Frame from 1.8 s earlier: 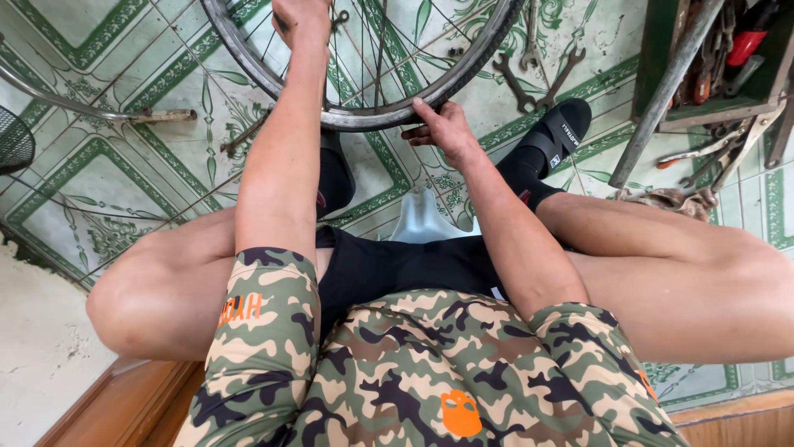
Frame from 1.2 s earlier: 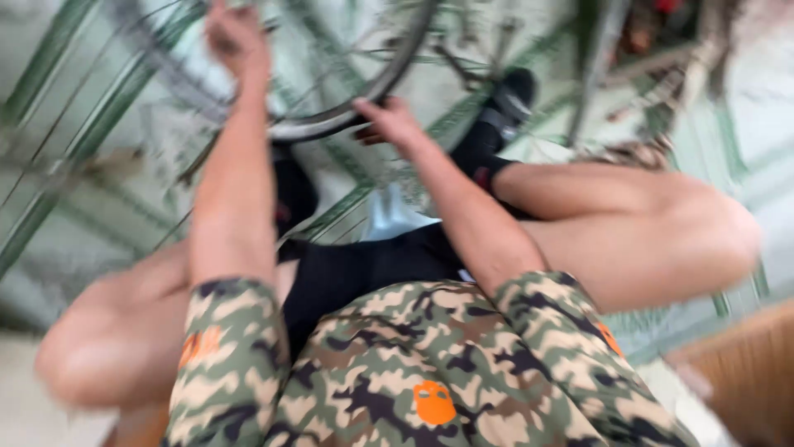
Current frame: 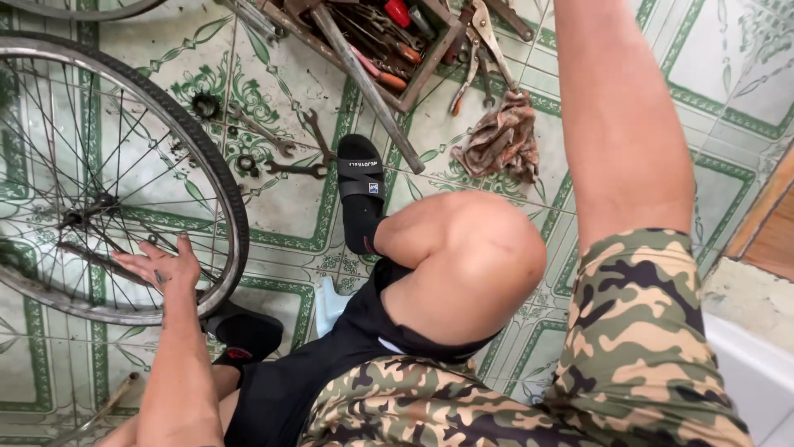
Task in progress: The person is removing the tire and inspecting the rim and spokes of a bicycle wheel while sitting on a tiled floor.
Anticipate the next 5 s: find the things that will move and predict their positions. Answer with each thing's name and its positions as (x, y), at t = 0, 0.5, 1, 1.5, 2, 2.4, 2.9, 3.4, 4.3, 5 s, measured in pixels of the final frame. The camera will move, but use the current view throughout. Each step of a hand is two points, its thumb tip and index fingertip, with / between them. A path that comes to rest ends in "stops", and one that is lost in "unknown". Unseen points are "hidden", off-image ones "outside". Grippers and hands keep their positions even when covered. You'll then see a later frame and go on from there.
bicycle wheel with black tire: (93, 189) (90, 194) (85, 199) (78, 199) (86, 198) (98, 205) (76, 199) (97, 204) (96, 185) (96, 197)
hammer with gray metal handle: (360, 77) (358, 67) (475, 43) (460, 151) (446, 172) (442, 170) (442, 177) stops
wooden toolbox with tools: (366, 37) (366, 37) (366, 37) (366, 37) (366, 37) (366, 37) (366, 37) (403, 57) (384, 64) (361, 61)
left hand: (184, 237)/(139, 243) (183, 241)/(135, 250) (185, 246)/(134, 253) (176, 242)/(124, 252) (178, 246)/(120, 253) (171, 246)/(109, 255) (185, 236)/(133, 239) (196, 239)/(147, 240) (192, 236)/(140, 243) (197, 242)/(151, 250)

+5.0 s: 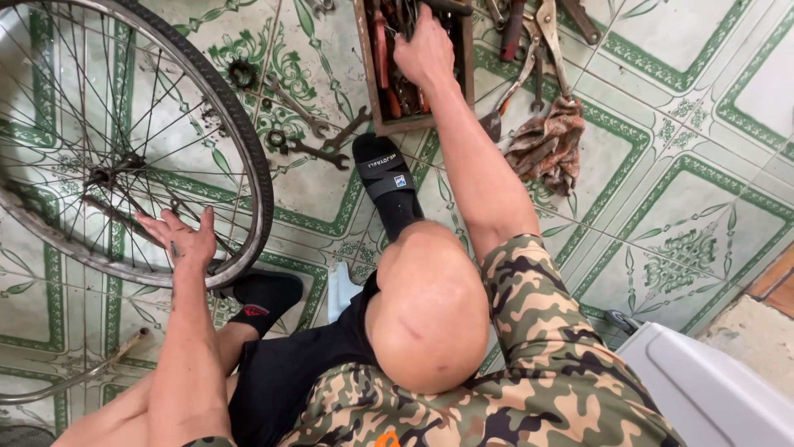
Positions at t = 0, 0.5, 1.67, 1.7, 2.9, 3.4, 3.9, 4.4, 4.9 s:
bicycle wheel with black tire: (118, 151) (111, 178) (92, 205) (90, 207) (129, 227) (109, 239) (122, 249) (83, 296) (129, 254)
thin metal rod: hidden hidden (408, 136) (406, 136) (326, 148) (339, 164) (337, 167) (317, 192) (324, 183)
left hand: (212, 209)/(167, 210) (215, 212)/(174, 212) (214, 210)/(174, 207) (214, 210)/(174, 207) (160, 218)/(131, 211) (193, 214)/(155, 203) (165, 223)/(122, 233) (164, 238)/(109, 263) (186, 236)/(154, 247)
right hand: (402, 34)/(425, 4) (405, 38)/(421, 32) (396, 103)/(402, 92) (391, 107)/(397, 96) (343, 157)/(340, 147) (336, 168)/(333, 158) (330, 167)/(326, 158) (307, 193)/(302, 183) (306, 181)/(304, 171)

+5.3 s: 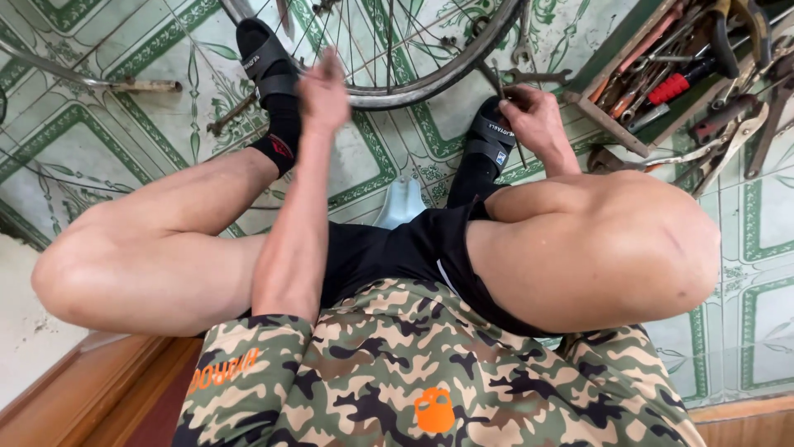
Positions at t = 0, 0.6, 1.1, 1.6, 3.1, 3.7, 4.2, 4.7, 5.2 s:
thin metal rod: (511, 122) (475, 87) (477, 84) (517, 105) (380, 112) (395, 74) (388, 72) (372, 143) (381, 138)
short metal punch: hidden (462, 66) (468, 68) (514, 54) (447, 58) (409, 54) (405, 55) (412, 52) (436, 41)
left hand: (332, 65)/(337, 57) (403, 163)/(405, 150) (411, 131)/(428, 107) (385, 79)/(361, 38) (386, 84)/(384, 84) (398, 92)/(396, 92) (395, 86)/(394, 88) (358, 102)/(360, 93) (354, 100)/(362, 92)
right hand: (503, 102)/(501, 92) (476, 92)/(473, 80) (477, 91)/(476, 81) (510, 86)/(509, 76) (434, 73)/(457, 50) (417, 60)/(420, 57) (415, 57)/(422, 56) (408, 56)/(420, 51) (420, 67)/(426, 48)

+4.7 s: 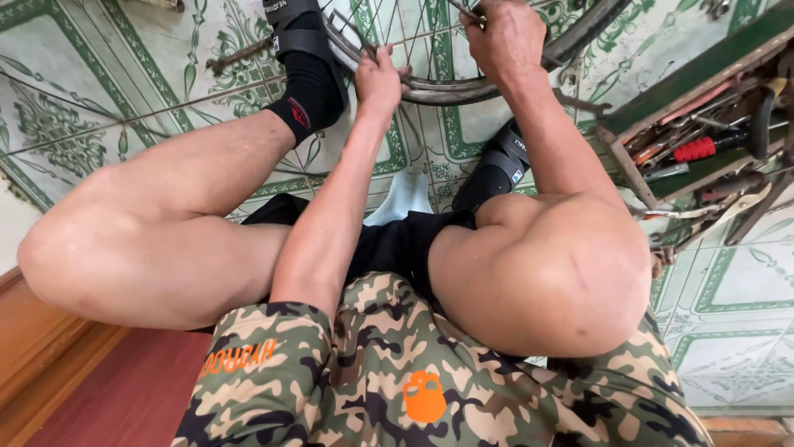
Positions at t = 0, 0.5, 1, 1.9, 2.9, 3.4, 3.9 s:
bicycle wheel with black tire: (447, 19) (447, 19) (447, 19) (447, 19) outside outside outside
thin metal rod: (395, 99) (407, 97) (421, 95) hidden hidden hidden hidden
short metal punch: (469, 12) (500, 8) (497, 14) (697, 114) (679, 127) (684, 113) (692, 112)
left hand: (392, 50)/(397, 41) (390, 47)/(399, 41) (369, 48)/(376, 41) (528, 97)/(533, 51) outside unknown
right hand: (464, 15)/(477, 14) (475, 31)/(486, 13) (471, 51)/(478, 24) (677, 110)/(680, 103) (668, 139)/(675, 138) (666, 131)/(671, 133) (671, 131)/(675, 133)

